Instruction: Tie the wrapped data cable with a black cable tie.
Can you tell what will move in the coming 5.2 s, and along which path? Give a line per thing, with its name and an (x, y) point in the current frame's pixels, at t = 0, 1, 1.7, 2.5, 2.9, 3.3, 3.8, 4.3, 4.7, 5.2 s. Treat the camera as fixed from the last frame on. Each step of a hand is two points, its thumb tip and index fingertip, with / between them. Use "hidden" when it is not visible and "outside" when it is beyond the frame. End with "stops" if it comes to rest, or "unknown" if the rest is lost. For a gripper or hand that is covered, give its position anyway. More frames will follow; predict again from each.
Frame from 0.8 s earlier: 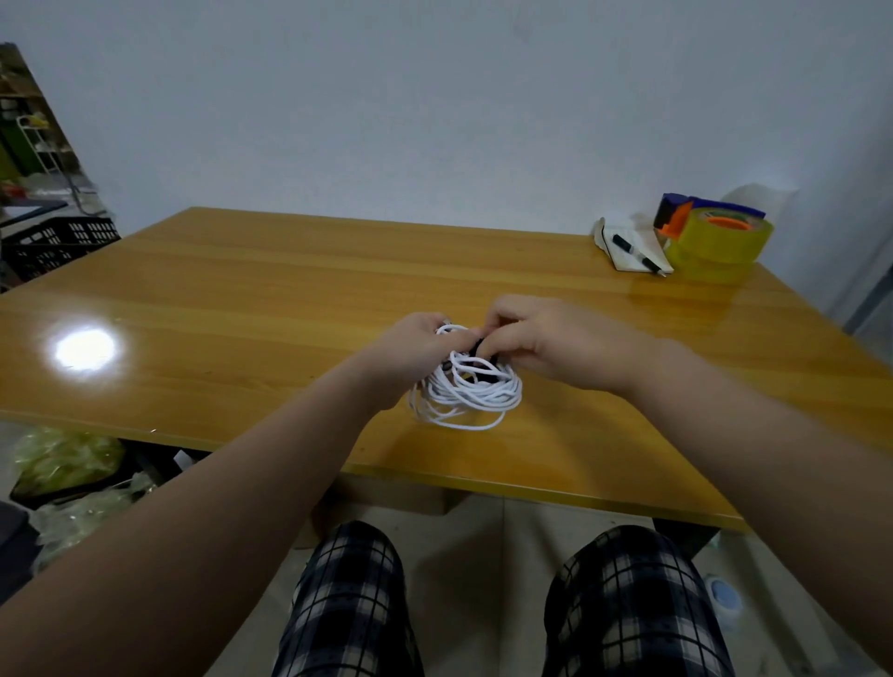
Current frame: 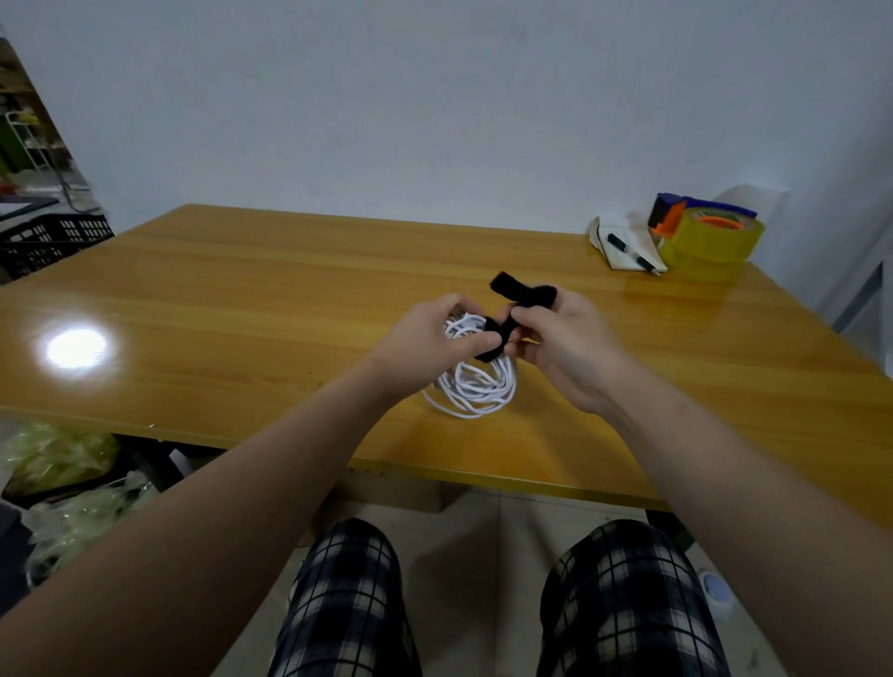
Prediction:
coiled white data cable: (470, 371) (473, 370) (504, 395) (500, 385) (493, 377) (492, 377) (492, 365) (479, 356) (491, 358) (491, 372)
black velcro cable tie: (508, 317) (494, 339) (524, 351) (513, 350) (508, 342) (496, 333) (508, 323) (505, 300) (505, 318) (499, 348)
left hand: (499, 331)/(488, 318) (495, 329)/(483, 318) (526, 367)/(500, 338) (508, 336)/(502, 325) (502, 335)/(482, 328) (496, 327)/(480, 328) (498, 323)/(493, 309) (474, 304)/(473, 307) (494, 313)/(494, 298) (494, 336)/(474, 308)
right hand: (508, 309)/(499, 297) (505, 317)/(508, 351) (500, 316)/(515, 316) (506, 381)/(492, 333) (498, 371)/(491, 322) (499, 355)/(494, 352) (508, 324)/(512, 338) (519, 289)/(521, 300) (508, 290)/(498, 282) (461, 292)/(462, 343)

